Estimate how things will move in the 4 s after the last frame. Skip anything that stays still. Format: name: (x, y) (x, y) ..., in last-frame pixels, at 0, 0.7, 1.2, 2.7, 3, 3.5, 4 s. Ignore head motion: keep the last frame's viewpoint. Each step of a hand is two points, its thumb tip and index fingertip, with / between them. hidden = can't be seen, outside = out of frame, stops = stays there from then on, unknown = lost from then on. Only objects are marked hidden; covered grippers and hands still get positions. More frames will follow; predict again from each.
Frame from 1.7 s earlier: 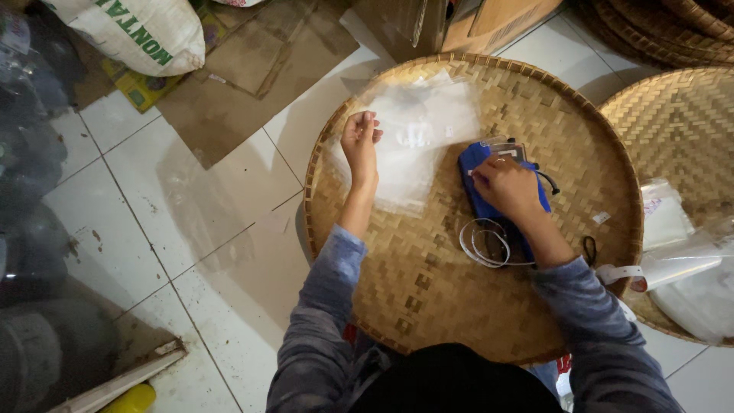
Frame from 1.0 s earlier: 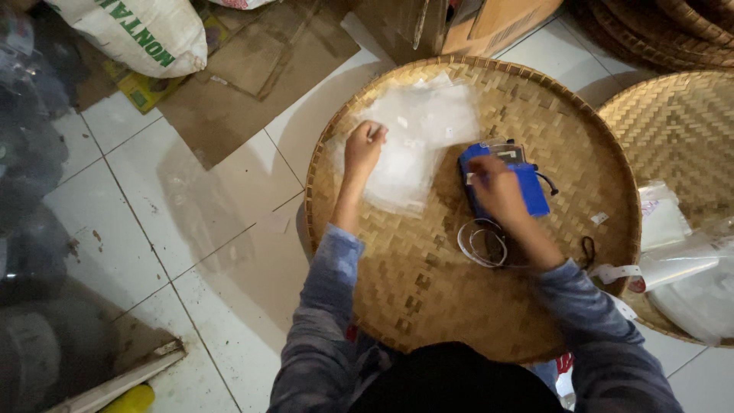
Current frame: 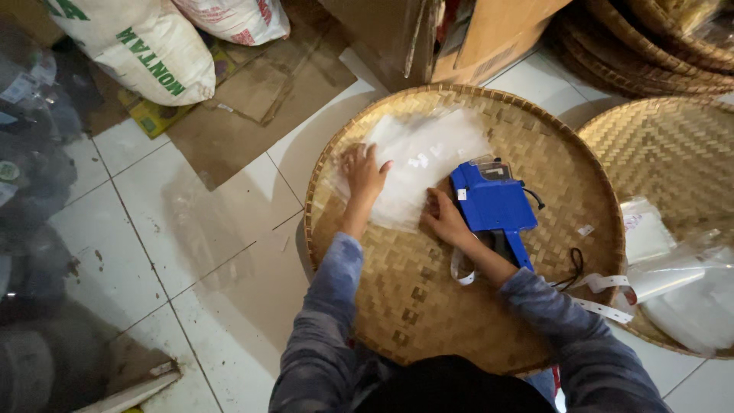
stack of clear plastic bags with price stickers: (411, 164) (396, 171) (398, 171) (400, 172) (400, 171) (404, 172) (406, 172)
left hand: (395, 158)/(375, 138) (367, 163)/(342, 146) (371, 162)/(343, 150) (376, 159)/(351, 151) (389, 166)/(365, 164) (400, 170)/(374, 147) (401, 169)/(374, 146)

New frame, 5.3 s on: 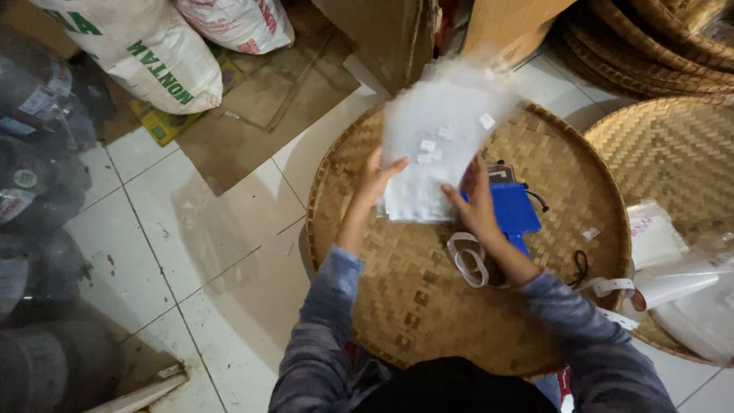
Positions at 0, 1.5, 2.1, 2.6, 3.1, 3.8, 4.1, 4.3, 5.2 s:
stack of clear plastic bags with price stickers: (438, 143) (442, 169) (444, 169) (443, 196) (437, 166) (452, 143) (460, 147) (468, 135) (429, 157)
left hand: (409, 158)/(402, 143) (421, 170)/(413, 151) (388, 154)/(420, 153) (422, 169)/(428, 167) (421, 161)/(413, 146) (429, 179)/(408, 157) (446, 186)/(432, 165) (492, 201)/(481, 177) (363, 148)/(357, 144)
right hand: (445, 187)/(475, 152) (460, 189)/(473, 175) (472, 185)/(477, 167) (459, 187)/(466, 165) (509, 161)/(475, 160) (527, 187)/(487, 166) (521, 197)/(480, 168) (514, 193)/(488, 168) (464, 185)/(474, 171)

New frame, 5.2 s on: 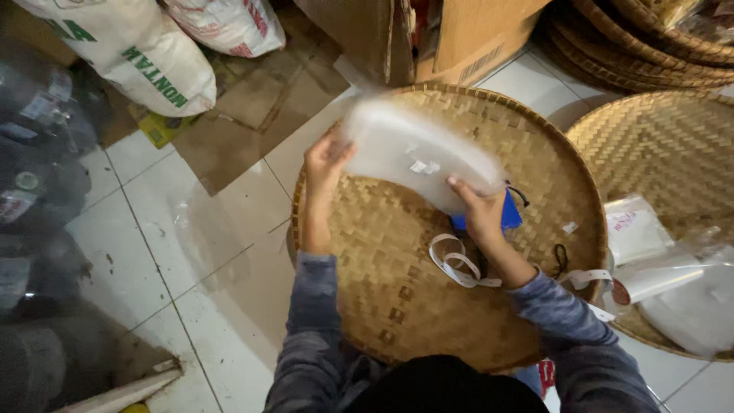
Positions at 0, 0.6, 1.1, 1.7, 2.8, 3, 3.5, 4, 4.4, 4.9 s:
stack of clear plastic bags with price stickers: (417, 155) (406, 172) (400, 186) (399, 187) (402, 189) (398, 196) (398, 196) (394, 206) (406, 184) (401, 190)
left hand: (353, 147)/(347, 143) (382, 176)/(376, 168) (366, 186)/(352, 167) (365, 180)/(353, 158) (340, 162)/(359, 159) (329, 164)/(360, 153) (339, 162)/(334, 161) (328, 171)/(354, 154) (380, 147)/(367, 145) (341, 149)/(366, 136)
right hand: (451, 182)/(461, 168) (431, 199)/(439, 183) (429, 211)/(443, 188) (429, 217)/(437, 194) (426, 217)/(439, 186) (424, 219)/(431, 198) (429, 223)/(428, 210) (416, 231)/(422, 209) (422, 212)/(431, 194) (421, 221)/(429, 192)

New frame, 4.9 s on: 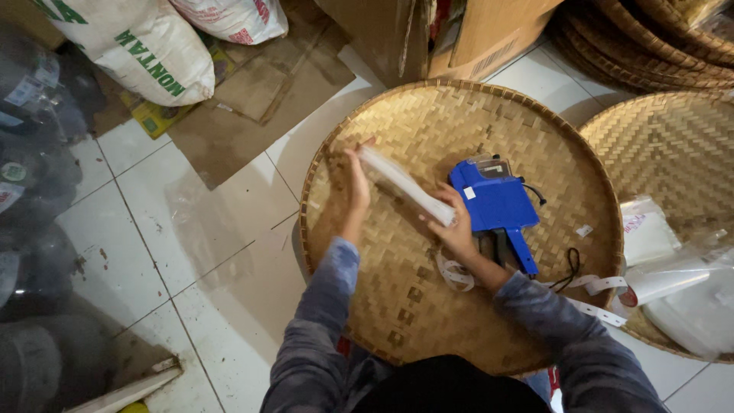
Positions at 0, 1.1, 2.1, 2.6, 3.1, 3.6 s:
stack of clear plastic bags with price stickers: (406, 186) (410, 184) (425, 179) (421, 180) stops
left hand: (346, 143)/(370, 130) (342, 142)/(368, 135) (418, 196)/(382, 145) (392, 164)/(381, 130) (372, 139)/(390, 127) (403, 168)/(378, 132)

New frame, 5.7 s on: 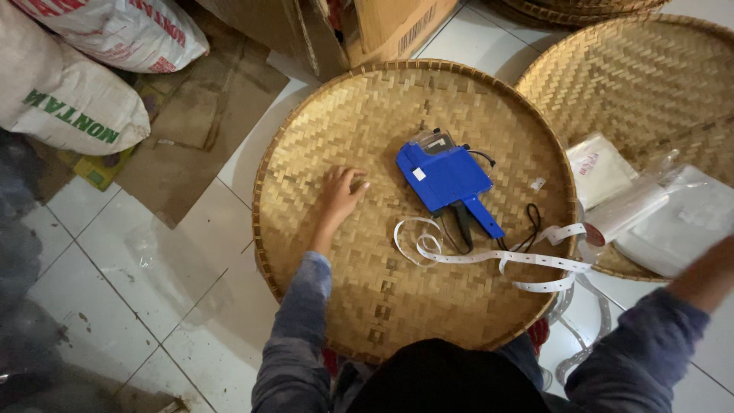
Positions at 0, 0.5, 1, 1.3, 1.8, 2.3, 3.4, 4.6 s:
small pack of plastic bags with pink print: (599, 171) (599, 171) (604, 166) (596, 166) (592, 164) (592, 162) (668, 128) (381, 169)
left hand: (368, 185)/(362, 173) (367, 186)/(362, 175) (369, 185)/(363, 173) (370, 188)/(363, 177) (373, 185)/(364, 173) (379, 181)/(370, 170) (404, 157)/(397, 151) (396, 164)/(385, 144)
right hand: outside (677, 234)/(705, 252) (581, 136)/(604, 118) (574, 137)/(593, 127) (571, 138)/(592, 133) (585, 131)/(607, 122) outside (433, 158)/(433, 122)

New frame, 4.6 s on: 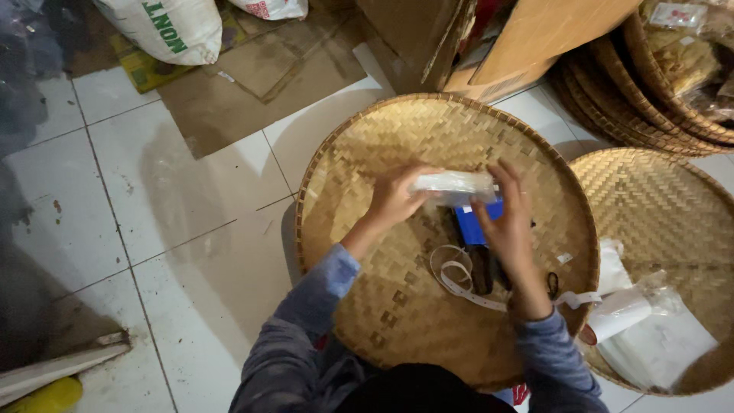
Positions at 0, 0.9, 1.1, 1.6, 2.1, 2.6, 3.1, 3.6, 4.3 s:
small pack of plastic bags with pink print: (454, 187) (441, 187) (443, 185) (448, 192) (447, 192) (441, 194) (438, 199) (436, 202) (445, 204)
left hand: (439, 191)/(438, 169) (432, 190)/(432, 177) (435, 191)/(434, 176) (443, 198)/(437, 181) (448, 201)/(448, 181) (442, 192)/(435, 185) (433, 193)/(437, 185) (430, 194)/(435, 186) (430, 192)/(440, 182)
right hand: (474, 200)/(492, 169) (451, 211)/(473, 177) (461, 208)/(471, 185) (464, 210)/(468, 189) (455, 211)/(460, 190) (448, 207)/(449, 192) (449, 209)/(446, 195) (449, 210)/(443, 194) (459, 202)/(437, 185)

